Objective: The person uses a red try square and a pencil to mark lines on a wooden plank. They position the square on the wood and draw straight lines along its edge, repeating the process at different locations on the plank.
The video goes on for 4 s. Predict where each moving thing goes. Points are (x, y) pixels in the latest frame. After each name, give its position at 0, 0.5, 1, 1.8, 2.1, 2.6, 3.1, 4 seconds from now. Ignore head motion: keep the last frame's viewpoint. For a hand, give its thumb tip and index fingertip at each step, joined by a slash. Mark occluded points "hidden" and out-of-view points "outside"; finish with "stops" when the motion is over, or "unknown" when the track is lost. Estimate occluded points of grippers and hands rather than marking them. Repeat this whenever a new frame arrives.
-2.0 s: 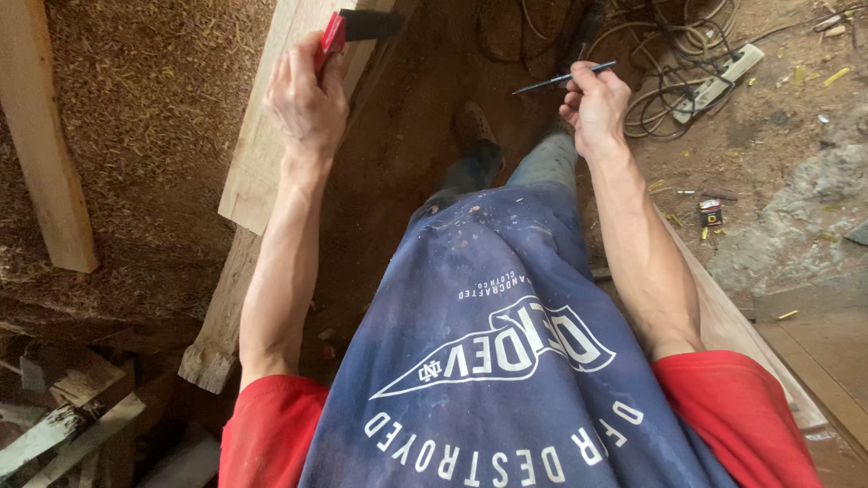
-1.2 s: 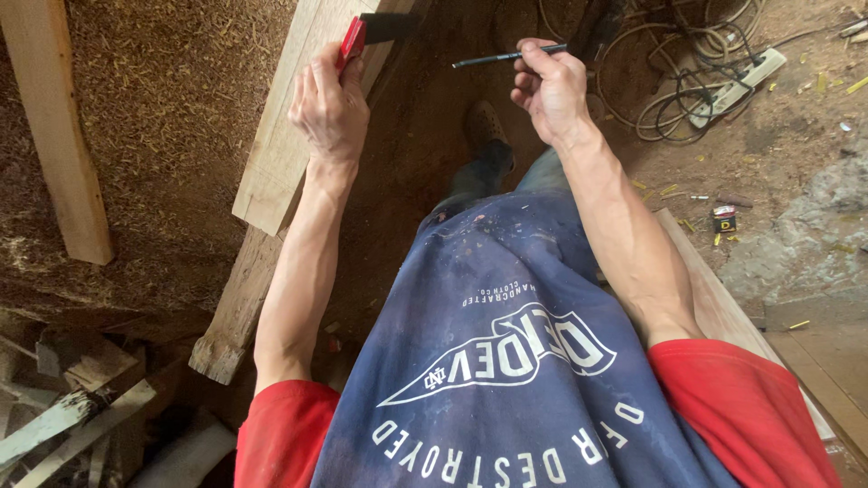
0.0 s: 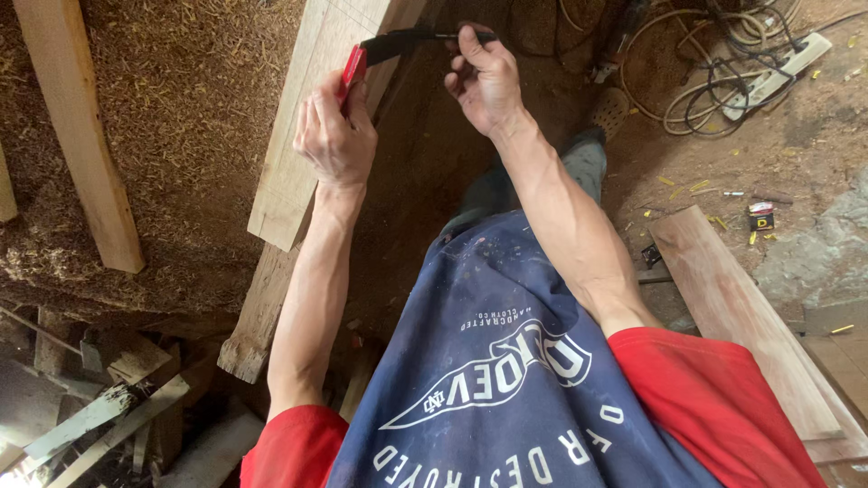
dark blue pencil: (454, 37) (471, 33) (453, 32) (446, 37) (511, 16) (513, 48) (482, 38) (459, 32)
right hand: (470, 30)/(463, 35) (484, 31)/(485, 27) (479, 30)/(473, 26) (478, 32)/(470, 28) (541, 8)/(534, 10) (539, 37)/(534, 39) (509, 29)/(503, 31) (489, 22)/(483, 30)

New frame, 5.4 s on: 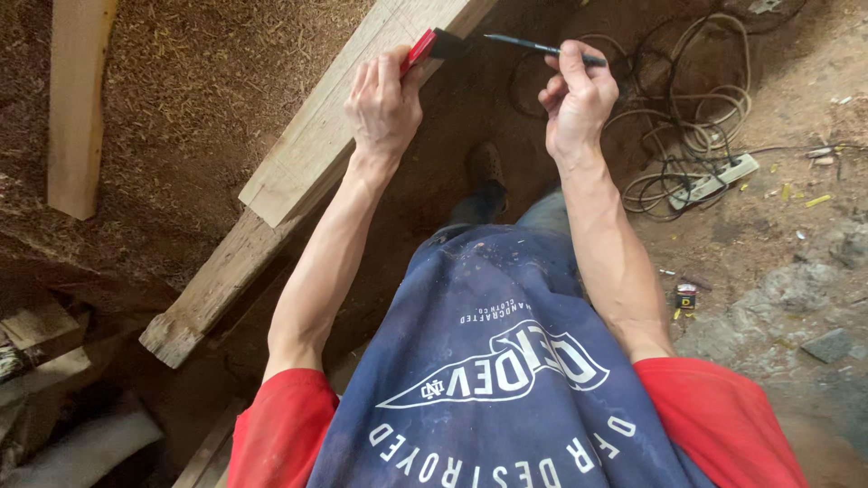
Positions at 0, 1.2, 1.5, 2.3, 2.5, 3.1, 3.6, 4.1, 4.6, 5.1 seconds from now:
red try square with dark blade: (430, 45) (455, 19) (457, 17) (460, 17) (458, 18) (458, 17) stops
dark blue pencil: (545, 49) (558, 57) (541, 36) (530, 39) (535, 33) (576, 8) (574, 41) (572, 46) (566, 42) (551, 24)
left hand: (417, 63)/(404, 53) (440, 37)/(425, 28) (439, 37)/(425, 28) (448, 34)/(430, 24) (444, 35)/(427, 26) (443, 36)/(429, 27) (445, 26)/(431, 17) (441, 27)/(432, 16) (437, 28)/(431, 17) (445, 28)/(434, 16)
right hand: (574, 45)/(570, 45) (584, 53)/(576, 55) (572, 34)/(565, 38) (551, 39)/(548, 38) (546, 33)/(542, 34) (604, 11)/(597, 9) (600, 38)/(591, 42) (594, 39)/(586, 42) (585, 35)/(576, 39) (576, 22)/(567, 25)

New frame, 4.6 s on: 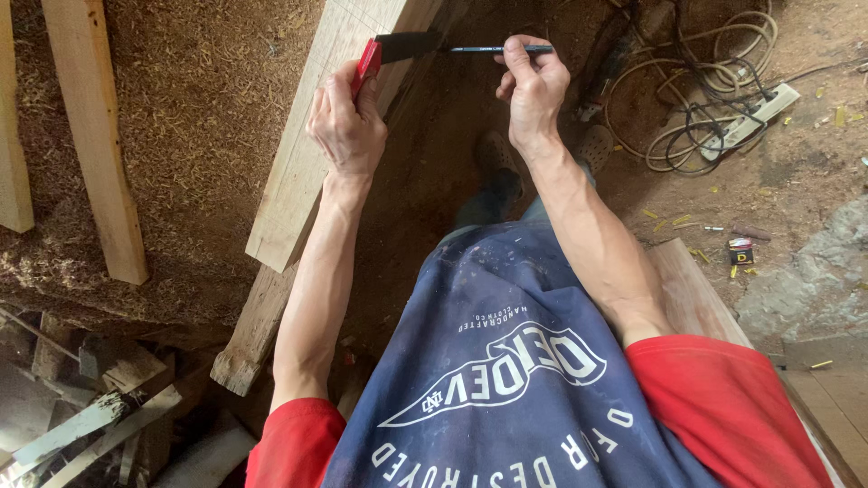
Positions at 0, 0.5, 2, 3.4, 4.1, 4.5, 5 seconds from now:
red try square with dark blade: (381, 53) (379, 52) (420, 163) (296, 239) (303, 221) (299, 224) (300, 234)
dark blue pencil: (498, 50) (474, 39) (504, 153) (287, 217) (275, 202) (278, 205) (209, 189)
left hand: (364, 73)/(354, 65) (369, 72)/(354, 65) (430, 175)/(413, 176) (334, 224)/(330, 241) (294, 186)/(307, 246) (297, 193)/(306, 235) (295, 218)/(310, 225)
right hand: (514, 41)/(509, 43) (498, 33)/(494, 34) (497, 165)/(494, 154) (297, 222)/(289, 216) (285, 202)/(285, 195) (288, 210)/(286, 200) (221, 201)/(247, 184)

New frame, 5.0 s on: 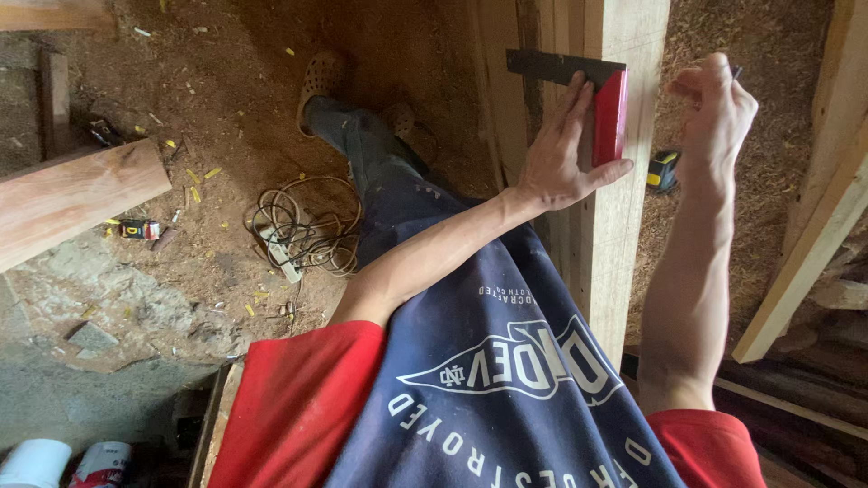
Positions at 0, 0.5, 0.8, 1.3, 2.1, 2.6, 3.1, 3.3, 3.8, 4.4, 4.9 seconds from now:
red try square with dark blade: (597, 81) (594, 86) (594, 86) (594, 86) (604, 82) (586, 76) (584, 75) (582, 74) stops
dark blue pencil: (734, 73) hidden hidden hidden (626, 115) (624, 107) (625, 104) (626, 102) (626, 99) (625, 100) (629, 75)
left hand: (622, 166)/(582, 82) (548, 118)/(544, 99) (546, 113)/(542, 105) (550, 112)/(546, 113) (589, 148)/(557, 94) (624, 171)/(583, 81) (624, 167)/(582, 84) stops
right hand: (718, 64)/(679, 84) (624, 100)/(613, 105) (611, 113)/(608, 114) (619, 114)/(612, 115) (611, 112)/(619, 107) (605, 105)/(618, 115) (608, 100)/(621, 119) (606, 99)/(618, 116) (608, 102)/(617, 112) (609, 101)/(619, 117) (598, 90)/(617, 92)

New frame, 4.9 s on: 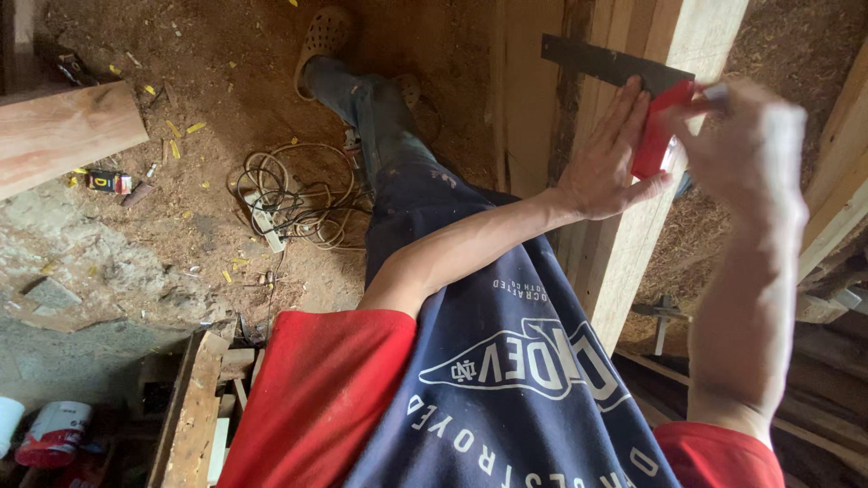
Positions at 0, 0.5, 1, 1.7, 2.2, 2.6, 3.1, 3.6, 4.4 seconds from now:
red try square with dark blade: (654, 85) (634, 85) (637, 102) (627, 76) (655, 85) (658, 82) (660, 76) stops
dark blue pencil: (711, 94) hidden hidden hidden (725, 82) (719, 86) (716, 87) (716, 87) hidden
left hand: (669, 179)/(642, 92) (667, 174)/(640, 90) (667, 178)/(641, 93) (666, 175)/(643, 91) (669, 175)/(642, 90) (669, 165)/(644, 85) stops
right hand: (674, 105)/(690, 108) (603, 17)/(608, 19) (591, 43)/(601, 28) (643, 58)/(652, 34) (681, 101)/(705, 104) (686, 113)/(704, 119) (692, 114)/(703, 117) (687, 110)/(703, 119) (726, 72)/(729, 80)

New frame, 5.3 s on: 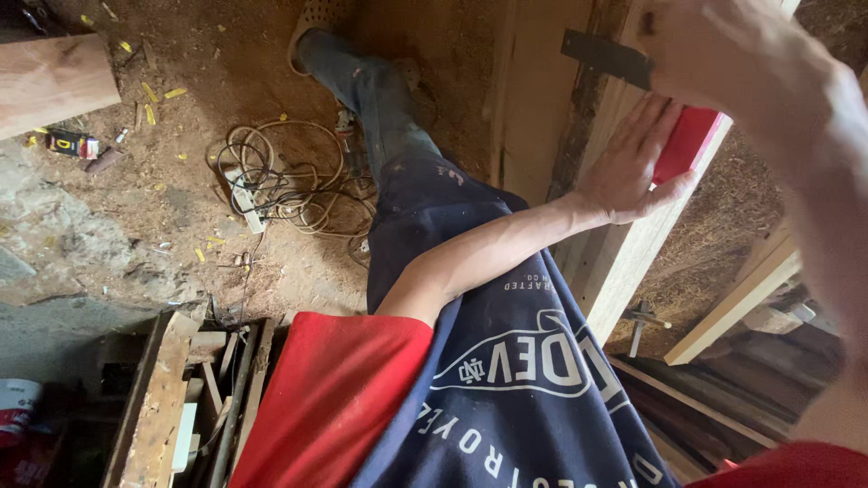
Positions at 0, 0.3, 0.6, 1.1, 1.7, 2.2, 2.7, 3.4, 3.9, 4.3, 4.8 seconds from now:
red try square with dark blade: (674, 111) (678, 87) (682, 122) (690, 95) (717, 47) (718, 40) (719, 40) (717, 39) (693, 54) (705, 80) (699, 89)
dark blue pencil: hidden hidden hidden (833, 3) (780, 56) (783, 56) (778, 57) (773, 57) outside outside outside
left hand: (689, 178)/(673, 99) (690, 176)/(675, 97) (691, 175)/(675, 100) (693, 177)/(675, 98) (709, 141)/(699, 53) (709, 136)/(694, 47) stops
right hand: (666, 66)/(669, 48) (649, 31)/(665, 21) (619, 29)/(636, 19) (813, 41)/(811, 61) (736, 80)/(758, 93) (739, 77)/(755, 90) (737, 77)/(753, 91) (746, 65)/(753, 90) outside outside outside

